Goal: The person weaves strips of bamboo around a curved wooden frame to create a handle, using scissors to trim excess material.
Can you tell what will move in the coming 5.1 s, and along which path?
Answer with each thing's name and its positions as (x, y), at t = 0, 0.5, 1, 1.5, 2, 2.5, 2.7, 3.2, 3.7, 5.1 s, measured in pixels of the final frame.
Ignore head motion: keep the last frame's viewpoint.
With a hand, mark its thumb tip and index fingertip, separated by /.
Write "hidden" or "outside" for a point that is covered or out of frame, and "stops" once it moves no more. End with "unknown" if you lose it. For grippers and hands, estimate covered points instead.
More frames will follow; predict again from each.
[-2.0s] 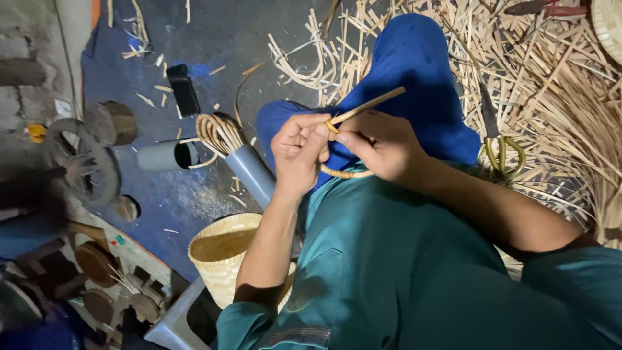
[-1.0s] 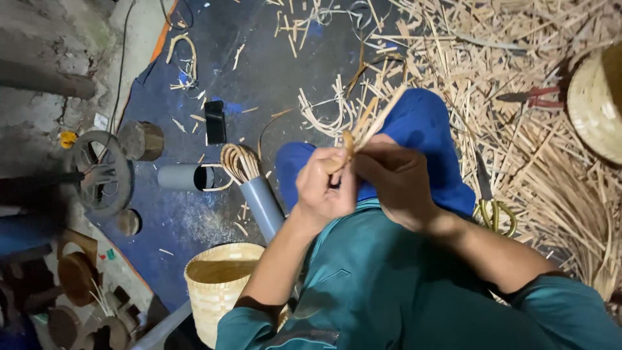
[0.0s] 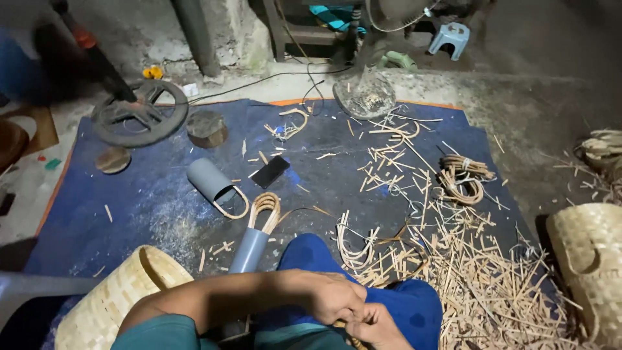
U-shaped wrapped bamboo handle: (350, 332) (339, 330) (338, 339) (338, 336) (339, 327) (346, 340) (347, 342) (354, 345) (350, 344) outside
left hand: (349, 324)/(355, 325) (330, 330)/(343, 331) (333, 331)/(337, 333) (334, 333)/(338, 335) (337, 315)/(341, 325) (336, 338)/(340, 339) (335, 338)/(338, 337) (347, 334)/(345, 342) (342, 346)/outside outside
right hand: (349, 327)/(352, 335) (343, 338)/(347, 337) (349, 347)/(354, 344) (348, 347)/(357, 346) (349, 336)/(351, 330) (357, 345)/(349, 342) (356, 344)/(352, 343) (367, 344)/(367, 348) outside outside

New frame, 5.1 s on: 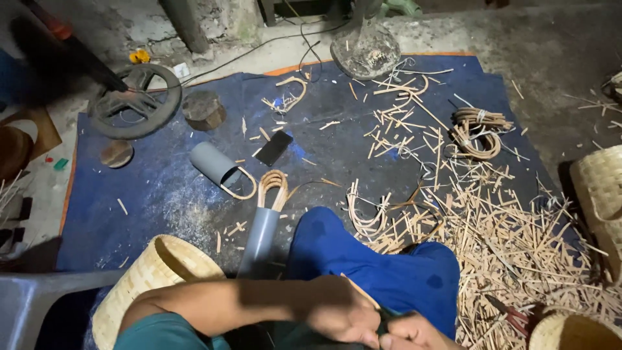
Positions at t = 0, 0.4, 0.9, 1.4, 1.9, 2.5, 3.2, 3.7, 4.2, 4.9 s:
U-shaped wrapped bamboo handle: (373, 316) (401, 283) (418, 230) (425, 256) (404, 251) (359, 282) (331, 302) (360, 260) (388, 215) (409, 221)
yellow-handled scissors: hidden hidden hidden hidden hidden hidden outside outside outside (420, 299)
left hand: (369, 343)/(358, 330) (403, 265)/(393, 237) (418, 243)/(418, 222) (429, 270)/(429, 253) (404, 259)/(401, 254) (344, 264)/(351, 262) (332, 259)/(327, 282) (344, 249)/(349, 243) (356, 214)/(359, 204) (377, 229)/(375, 215)
right hand: (385, 338)/(411, 349) (412, 262)/(405, 277) (438, 235)/(424, 236) (441, 228)/(435, 228) (413, 237)/(409, 237) (357, 286)/(360, 286) (335, 303)/(340, 308) (441, 337)/(436, 342) outside (403, 317)/(431, 298)

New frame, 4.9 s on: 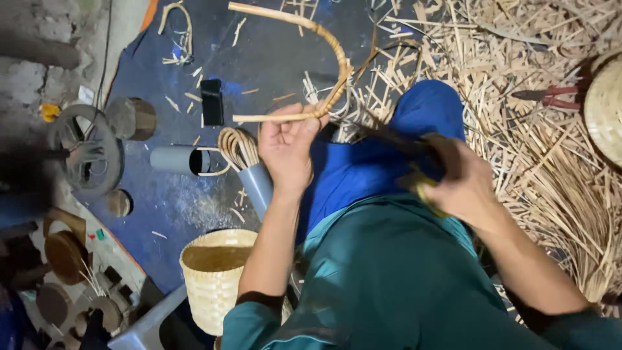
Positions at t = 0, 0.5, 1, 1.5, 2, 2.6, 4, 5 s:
U-shaped wrapped bamboo handle: (342, 76) (350, 81) (341, 85) (349, 132) (376, 146) (360, 181) (373, 152) (286, 163)
yellow-handled scissors: (406, 156) (372, 151) (372, 152) (496, 143) hidden hidden hidden hidden
long gray pipe filled with curved handles: (256, 183) (256, 183) (256, 183) (256, 183) (256, 183) (256, 183) (213, 152) (166, 175)
left hand: (313, 119)/(299, 106) (314, 137)/(300, 122) (314, 138)/(301, 131) (327, 147)/(330, 148) (360, 159)/(351, 149) (330, 182)/(305, 132) (233, 164)/(238, 153) (186, 188)/(187, 149)
right hand: (402, 180)/(428, 135) (371, 177)/(395, 143) (371, 177)/(392, 154) (484, 154)/(512, 167) (421, 144)/(465, 86) (362, 199)/(344, 123) (359, 178)/(353, 116) (285, 195)/(272, 142)

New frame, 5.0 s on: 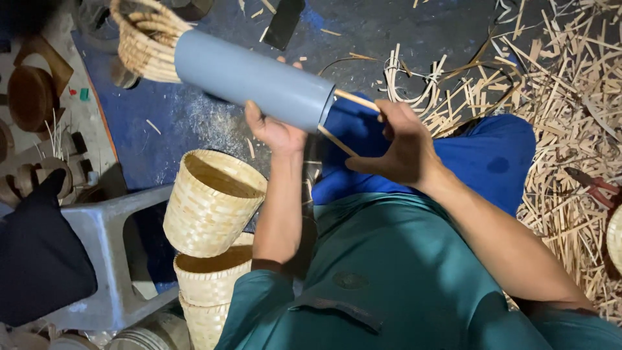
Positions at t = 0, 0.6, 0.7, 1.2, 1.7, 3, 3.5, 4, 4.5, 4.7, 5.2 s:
U-shaped wrapped bamboo handle: (374, 134) (357, 133) (353, 131) (323, 118) (331, 115) (307, 127) (304, 129) (306, 105) (314, 112) (317, 113) (321, 94)
long gray pipe filled with curved handles: (248, 80) (256, 85) (254, 85) (237, 84) (245, 71) (217, 104) (240, 122) (242, 116) (250, 115) (252, 115) (255, 98)
left hand: (247, 105)/(261, 64) (260, 118)/(272, 76) (253, 115)/(264, 83) (221, 104)/(244, 67) (228, 93)/(255, 49) (220, 117)/(231, 95) (246, 119)/(254, 113) (252, 110)/(264, 105) (253, 103)/(260, 105) (257, 99)/(268, 96) (267, 92)/(275, 93)
right hand: (354, 165)/(372, 106) (345, 163)/(353, 103) (339, 162)/(349, 98) (333, 169)/(351, 85) (318, 161)/(361, 66) (392, 145)/(412, 106) (476, 154)/(490, 148) (470, 153)/(487, 144) stops

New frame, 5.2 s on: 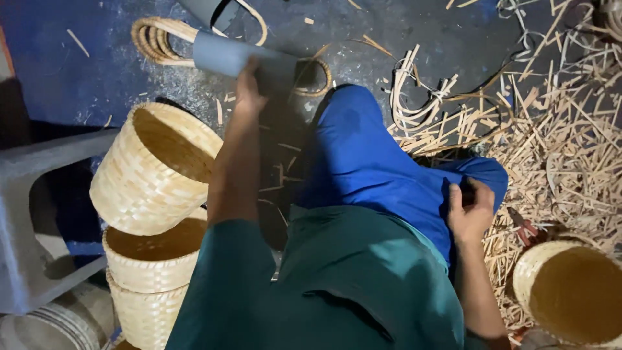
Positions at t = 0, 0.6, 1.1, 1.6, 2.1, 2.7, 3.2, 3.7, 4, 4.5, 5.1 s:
U-shaped wrapped bamboo handle: (316, 77) (293, 87) (303, 74) stops
long gray pipe filled with curved handles: (240, 59) (219, 80) (238, 91) stops
tied bundle of pale U-shaped frames: (420, 93) (420, 93) (420, 93) (420, 93) (410, 88) (389, 84) (397, 74) stops
thin tan bamboo strip: hidden hidden hidden hidden hidden (476, 228) (466, 206) (439, 130) hidden hidden hidden
long brown bamboo strip: (483, 91) (483, 91) (483, 91) (483, 91) (483, 91) (483, 91) (483, 91) (483, 91) (483, 91) (478, 73) (476, 61)
left hand: (253, 55)/(260, 56) (233, 76)/(242, 78) (344, 103)/(337, 91) (384, 116)/(394, 82) (395, 125)/(400, 116) (393, 126)/(400, 112) (480, 189)/(490, 183) (372, 63)/(373, 59) (361, 86)/(361, 84) (378, 119)/(376, 113) (375, 117)/(374, 111)
right hand: (454, 186)/(469, 179) (458, 182)/(471, 176) (482, 247)/(485, 244) (468, 258)/(474, 254) (469, 189)/(481, 191) (482, 224)/(480, 222) (456, 223)/(450, 220) (524, 224)/(517, 222) (616, 197)/(606, 200) (434, 98)/(445, 80) (448, 84)/(456, 88)

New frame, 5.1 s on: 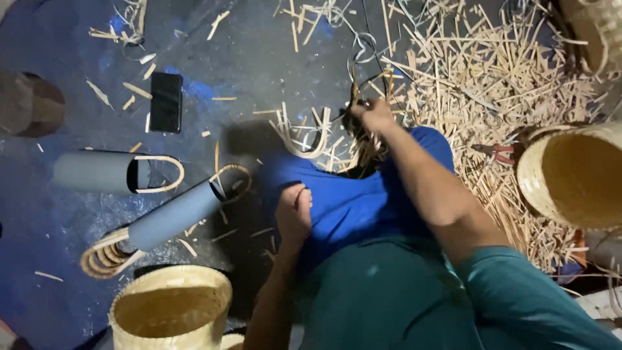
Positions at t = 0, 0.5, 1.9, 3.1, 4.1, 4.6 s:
long brown bamboo strip: (355, 89) (335, 83) (609, 174) outside outside outside
left hand: (306, 190)/(304, 185) (299, 185)/(298, 181) (450, 168)/(447, 153) (563, 259)/(583, 243) (538, 181)/(537, 167) (482, 137)/(473, 135)
right hand: (356, 107)/(366, 102) (337, 104)/(341, 105) (497, 134)/(486, 128) (563, 149)/(585, 144) outside outside

